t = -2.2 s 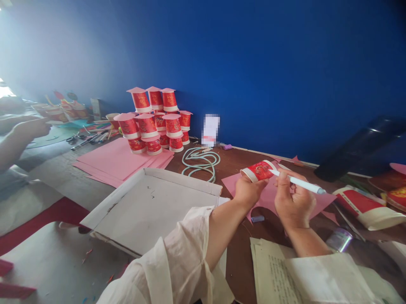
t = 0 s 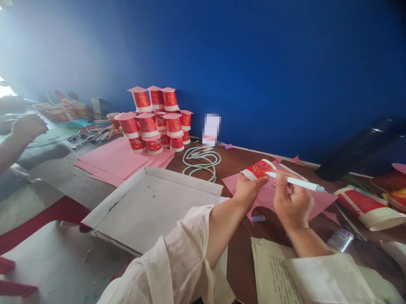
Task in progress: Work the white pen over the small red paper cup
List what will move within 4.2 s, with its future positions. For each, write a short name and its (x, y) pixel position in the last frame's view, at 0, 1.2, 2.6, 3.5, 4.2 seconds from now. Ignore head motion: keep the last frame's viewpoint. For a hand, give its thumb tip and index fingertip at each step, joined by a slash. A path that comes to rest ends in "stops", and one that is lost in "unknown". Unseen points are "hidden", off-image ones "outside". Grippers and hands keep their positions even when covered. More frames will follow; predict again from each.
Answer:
left hand: (271, 176)/(268, 174) (272, 175)/(267, 172) (270, 174)/(265, 175) (263, 171)/(259, 171) (257, 167)/(254, 169)

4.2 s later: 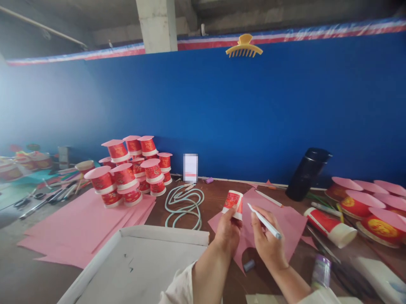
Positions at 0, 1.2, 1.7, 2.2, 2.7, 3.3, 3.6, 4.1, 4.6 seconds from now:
left hand: (237, 206)/(235, 207) (239, 204)/(240, 207) (242, 205)/(242, 207) (245, 207)/(244, 206) (245, 206)/(244, 206) (245, 206)/(245, 207) (245, 206)/(245, 205) (243, 206)/(243, 205) (242, 206)/(241, 204)

